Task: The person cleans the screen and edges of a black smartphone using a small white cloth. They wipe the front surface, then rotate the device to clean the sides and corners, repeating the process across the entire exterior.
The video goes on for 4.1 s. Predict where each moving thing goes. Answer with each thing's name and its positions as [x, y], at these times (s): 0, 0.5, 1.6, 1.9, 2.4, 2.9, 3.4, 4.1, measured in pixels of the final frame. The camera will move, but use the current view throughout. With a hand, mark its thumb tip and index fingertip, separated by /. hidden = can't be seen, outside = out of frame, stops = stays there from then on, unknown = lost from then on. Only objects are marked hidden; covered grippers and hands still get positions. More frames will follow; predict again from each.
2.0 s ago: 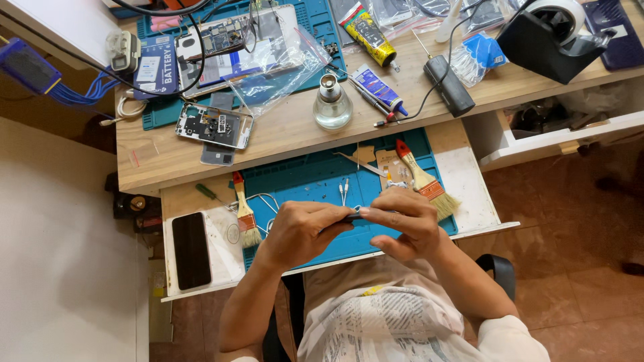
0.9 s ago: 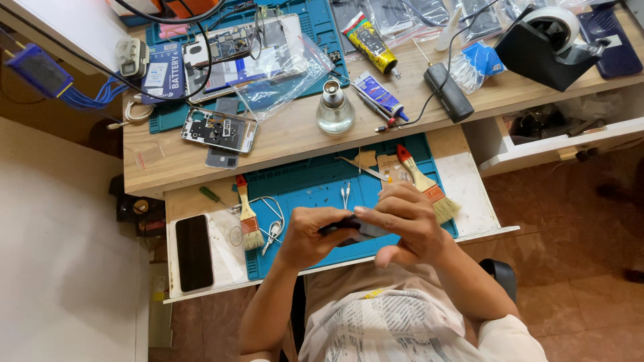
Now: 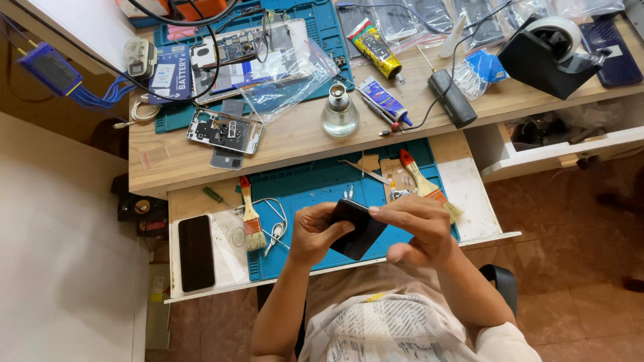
right hand: [395, 266]/[369, 210] [379, 274]/[347, 198] [377, 214]/[383, 182] [375, 209]/[375, 204] [371, 212]/[372, 204] [366, 214]/[370, 196] [368, 217]/[362, 200] [378, 206]/[363, 203]

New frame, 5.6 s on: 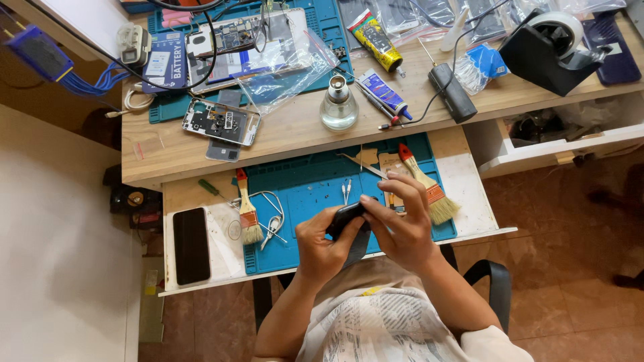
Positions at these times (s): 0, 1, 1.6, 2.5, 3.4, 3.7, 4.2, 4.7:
right hand: [367, 210]/[362, 198] [396, 202]/[368, 194] [398, 203]/[376, 189] [376, 212]/[350, 202] [373, 216]/[375, 185] [353, 232]/[359, 194] [387, 214]/[373, 182] [352, 254]/[352, 201]

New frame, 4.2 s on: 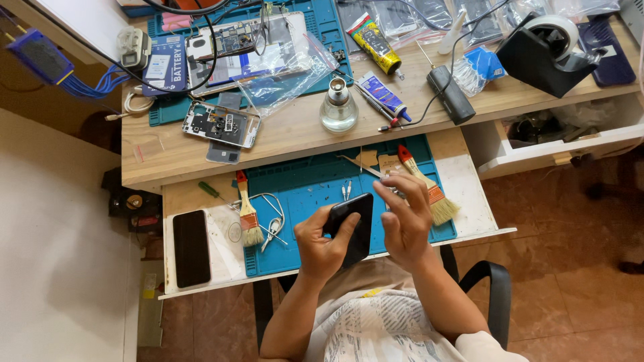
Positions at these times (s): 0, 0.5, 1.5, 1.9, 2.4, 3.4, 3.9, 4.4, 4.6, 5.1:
left hand: [354, 212]/[350, 209] [365, 220]/[355, 210] [359, 213]/[352, 209] [361, 217]/[354, 210] [358, 211]/[352, 207] [355, 214]/[351, 208] [361, 213]/[355, 207] [361, 213]/[354, 206] [358, 212]/[353, 206] [349, 214]/[357, 208]
right hand: [388, 214]/[374, 183] [354, 254]/[353, 202] [365, 229]/[362, 196] [340, 250]/[344, 205] [356, 230]/[361, 190] [398, 193]/[383, 197] [357, 256]/[355, 199] [369, 206]/[374, 192] [382, 207]/[367, 213] [341, 215]/[344, 205]

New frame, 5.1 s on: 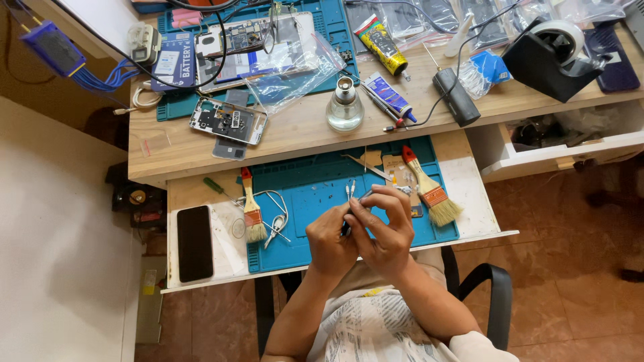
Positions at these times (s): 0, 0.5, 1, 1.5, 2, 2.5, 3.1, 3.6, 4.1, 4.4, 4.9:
left hand: [354, 211]/[363, 206] [353, 209]/[351, 203] [350, 215]/[344, 210] [360, 210]/[355, 204] [361, 214]/[356, 205] [361, 211]/[355, 203] [358, 212]/[353, 205] [352, 216]/[346, 211] [354, 215]/[347, 209] [353, 215]/[347, 209] [362, 219]/[354, 214]
right hand: [347, 212]/[350, 202] [403, 200]/[392, 217] [386, 185]/[380, 188] [355, 226]/[367, 184] [367, 187]/[365, 196] [356, 199]/[367, 190] [360, 193]/[366, 189] [394, 179]/[383, 201] [362, 237]/[356, 189] [388, 190]/[385, 195] [364, 199]/[369, 204]

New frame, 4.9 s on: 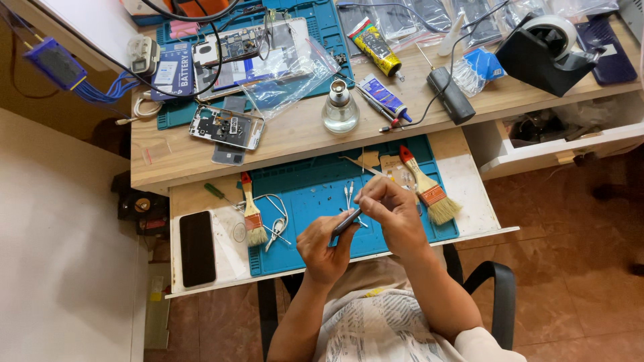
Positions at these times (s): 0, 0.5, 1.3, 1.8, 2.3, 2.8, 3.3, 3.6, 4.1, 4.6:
black smartphone: [345, 223] [343, 230] [350, 245] [350, 248] [347, 245] [347, 242] [345, 226] [363, 229] stops
left hand: [359, 221]/[350, 215] [340, 223]/[332, 218] [344, 215]/[341, 213] [344, 217]/[347, 214] [338, 213]/[346, 207] [338, 213]/[346, 205] [336, 198]/[342, 201] [363, 218]/[355, 210] [352, 210]/[355, 203] [351, 203]/[354, 205]
right hand: [361, 200]/[366, 205] [377, 185]/[374, 208] [357, 206]/[350, 198] [380, 171]/[386, 200] [379, 177]/[378, 156] [386, 187]/[359, 170] [385, 190]/[379, 163] [372, 209]/[368, 195] [372, 202]/[370, 198] [373, 207]/[371, 200]

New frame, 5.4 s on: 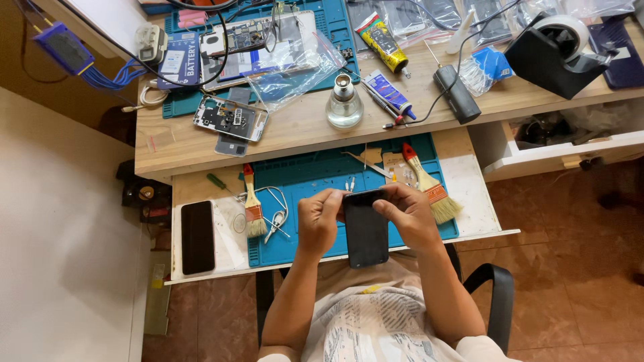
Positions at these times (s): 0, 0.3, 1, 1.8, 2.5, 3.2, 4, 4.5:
black smartphone: [366, 228] [368, 215] [367, 218] [367, 223] [367, 228] [371, 230] [373, 225] [370, 223]
left hand: [337, 191]/[356, 199] [355, 196]/[356, 192] [347, 194]/[356, 196] [353, 195]/[353, 207] [357, 201]/[351, 213] [348, 205]/[353, 177] [331, 183]/[335, 179] [354, 211]/[363, 194]

